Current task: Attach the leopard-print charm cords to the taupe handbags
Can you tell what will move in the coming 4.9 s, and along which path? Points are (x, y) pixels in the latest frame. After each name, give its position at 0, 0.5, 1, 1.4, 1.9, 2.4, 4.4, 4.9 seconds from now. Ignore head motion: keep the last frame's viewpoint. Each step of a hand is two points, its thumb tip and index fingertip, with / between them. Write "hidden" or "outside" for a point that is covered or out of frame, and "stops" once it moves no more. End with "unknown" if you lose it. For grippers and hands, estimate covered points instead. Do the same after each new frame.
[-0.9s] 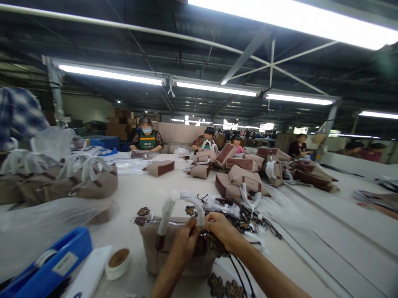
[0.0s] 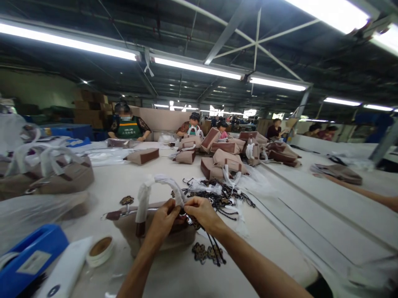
leopard-print charm with black cord: (195, 222) (185, 227) (188, 237) (176, 242) (167, 239) (174, 234) hidden hidden
taupe handbag with wrapped handles: (157, 228) (157, 226) (151, 219) stops
left hand: (182, 206)/(180, 209) (179, 207)/(180, 206) (182, 223)/(179, 220) (180, 220)/(177, 221) (172, 227)/(169, 224) (172, 230)/(169, 221) outside unknown
right hand: (183, 208)/(186, 209) (187, 215)/(183, 208) (189, 227)/(188, 220) (180, 244)/(176, 226) (221, 237)/(217, 235) (246, 238)/(239, 239) unknown

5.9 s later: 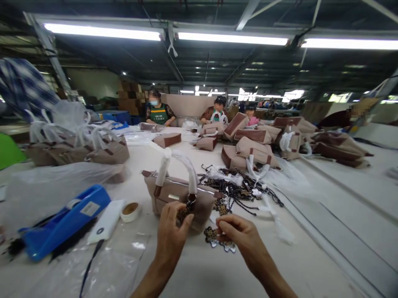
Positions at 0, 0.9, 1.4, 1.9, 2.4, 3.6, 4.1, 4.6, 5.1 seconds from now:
leopard-print charm with black cord: (183, 215) (189, 220) (186, 227) (184, 220) (182, 220) (191, 223) (190, 224) stops
left hand: (189, 214)/(186, 208) (188, 208)/(184, 206) (182, 209)/(187, 214) (186, 214)/(187, 215) (189, 216)/(187, 212) (187, 211)/(190, 214) (184, 208)/(190, 217) (186, 211)/(188, 217) (185, 209)/(188, 214)
right hand: (220, 222)/(217, 224) (194, 217)/(194, 223) (188, 223)/(189, 230) (189, 221)/(190, 229) (195, 213)/(194, 221) (196, 209)/(191, 214) (195, 213)/(188, 204) (192, 215)/(187, 213) (193, 215)/(187, 210)

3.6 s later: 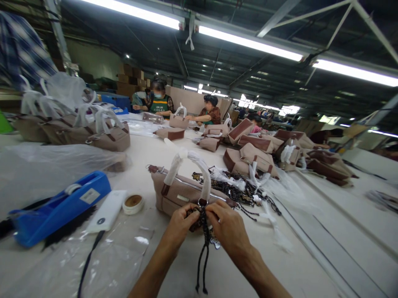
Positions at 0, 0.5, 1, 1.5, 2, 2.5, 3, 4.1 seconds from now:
right hand: (209, 210)/(204, 214) (207, 214)/(201, 204) (205, 215)/(199, 212) (205, 215)/(199, 210) (204, 215)/(199, 213) (205, 210)/(201, 215) (205, 209)/(200, 217) (202, 214)/(197, 215)

